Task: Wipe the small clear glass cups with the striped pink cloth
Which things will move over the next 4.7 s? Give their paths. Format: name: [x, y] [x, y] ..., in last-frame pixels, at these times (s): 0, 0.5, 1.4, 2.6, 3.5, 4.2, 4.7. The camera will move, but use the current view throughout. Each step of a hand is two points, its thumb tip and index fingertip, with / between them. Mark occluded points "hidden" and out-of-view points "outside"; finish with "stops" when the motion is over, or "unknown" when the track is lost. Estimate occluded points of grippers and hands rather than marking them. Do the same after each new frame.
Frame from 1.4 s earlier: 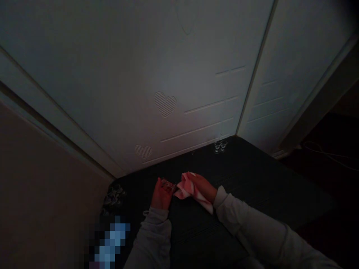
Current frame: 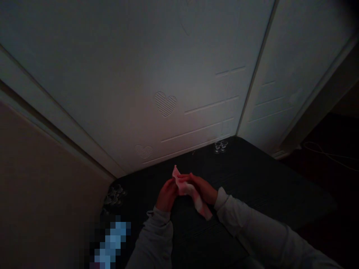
pink and white striped cloth: [191, 191] [192, 198] [187, 192] [189, 204] [187, 202] [188, 198] [190, 197]
left hand: [176, 184]/[175, 180] [182, 190]/[179, 182] [174, 186]/[173, 184] [170, 188]/[170, 189] [180, 188]/[178, 183] [179, 188]/[175, 180] [182, 190]/[177, 183]
right hand: [190, 173]/[181, 181] [183, 186]/[178, 179] [184, 200]/[180, 182] [185, 185]/[181, 178] stops

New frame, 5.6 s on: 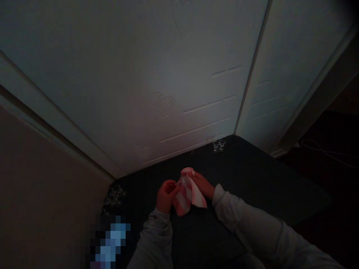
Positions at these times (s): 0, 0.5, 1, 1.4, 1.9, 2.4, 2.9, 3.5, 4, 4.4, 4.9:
right hand: [188, 172]/[183, 175] [184, 184]/[184, 178] [183, 186]/[182, 177] [183, 186]/[181, 175] [185, 188]/[181, 173] [183, 188]/[181, 173] [182, 190]/[181, 173] [182, 186]/[181, 173] [184, 180]/[183, 176] [186, 175]/[184, 178] [187, 173]/[184, 175]

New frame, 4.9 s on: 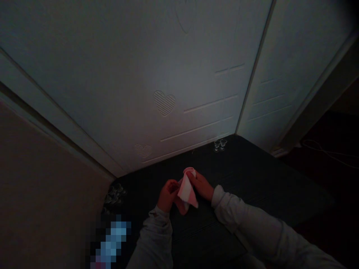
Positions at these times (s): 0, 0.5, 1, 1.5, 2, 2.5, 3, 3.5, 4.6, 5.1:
left hand: [181, 190]/[178, 184] [179, 192]/[177, 183] [176, 185]/[175, 180] [176, 184]/[175, 181] [174, 183]/[174, 181] [174, 183]/[174, 181] [175, 183]/[174, 181] stops

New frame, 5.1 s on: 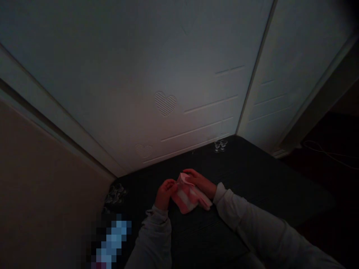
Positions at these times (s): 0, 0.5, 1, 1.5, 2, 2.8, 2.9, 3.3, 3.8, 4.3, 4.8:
pink and white striped cloth: [189, 194] [189, 195] [191, 197] [190, 196] [190, 199] [191, 204] [192, 199] [190, 197] [190, 197] stops
small clear glass cup: [178, 183] [179, 185] [182, 186] [179, 184] [176, 183] [178, 181] [182, 175] [180, 181] [180, 181] [179, 184] [178, 184]
left hand: [177, 185]/[175, 182] [177, 186]/[175, 183] [177, 186]/[176, 183] [178, 187]/[176, 182] [174, 182]/[175, 181] [175, 183]/[175, 181] [175, 183]/[173, 182] [180, 187]/[180, 180] [181, 188]/[181, 182] [184, 192]/[183, 184] [181, 189]/[179, 183]
right hand: [185, 179]/[183, 172] [185, 180]/[183, 182] [185, 179]/[183, 184] [184, 181]/[181, 181] [182, 188]/[178, 187] [184, 180]/[182, 189] [186, 176]/[184, 184] [186, 176]/[184, 176] [187, 175]/[182, 176] [187, 174]/[184, 179] [186, 175]/[184, 180]

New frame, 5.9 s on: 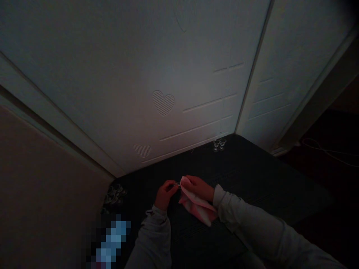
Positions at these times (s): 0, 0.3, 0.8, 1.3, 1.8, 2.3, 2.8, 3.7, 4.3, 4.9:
pink and white striped cloth: [195, 204] [195, 204] [193, 200] [193, 200] [190, 202] [190, 203] [191, 202] [193, 194] [193, 199] [191, 191]
small clear glass cup: [176, 185] [176, 185] [177, 185] [177, 185] [176, 183] [177, 183] [177, 180] [181, 174] [177, 182] [176, 181]
left hand: [177, 186]/[177, 184] [178, 186]/[177, 185] [180, 190]/[177, 181] [179, 189]/[177, 180] [177, 187]/[175, 178] [177, 186]/[176, 179] [178, 187]/[176, 178] [174, 184]/[174, 177] [179, 185]/[178, 181] [176, 183]/[176, 182]
right hand: [183, 182]/[185, 188] [183, 181]/[184, 187] [185, 178]/[187, 178] [185, 176]/[185, 180] [184, 186]/[182, 185] [183, 186]/[184, 189] [183, 184]/[182, 187] [185, 178]/[182, 179] [182, 185]/[177, 186] [189, 169]/[185, 175]

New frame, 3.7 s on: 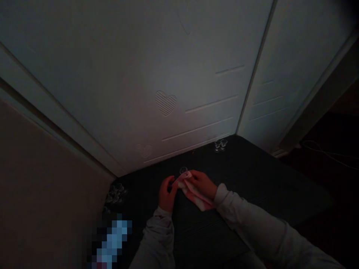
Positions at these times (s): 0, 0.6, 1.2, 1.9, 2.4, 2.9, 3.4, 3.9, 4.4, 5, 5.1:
pink and white striped cloth: [194, 194] [195, 199] [193, 190] [196, 192] [196, 192] [197, 194] [197, 195] [196, 194] [196, 195] [199, 199] [201, 199]
small clear glass cup: [183, 173] [179, 182] [178, 181] [184, 183] [183, 183] [184, 184] [185, 185] [183, 182] [183, 183] [183, 186] [184, 187]
left hand: [176, 184]/[175, 177] [180, 184]/[180, 180] [178, 183]/[178, 181] [186, 191]/[182, 179] [184, 189]/[182, 181] [185, 190]/[183, 184] [187, 191]/[184, 188] [183, 187]/[182, 186] [183, 186]/[182, 188] stops
right hand: [186, 177]/[183, 179] [184, 185]/[179, 186] [190, 169]/[186, 175] [188, 174]/[186, 176] [186, 177]/[186, 173] [186, 176]/[189, 177] [190, 171]/[187, 178] [189, 173]/[187, 176] [186, 176]/[184, 176] [188, 174]/[186, 183] [189, 173]/[187, 184]

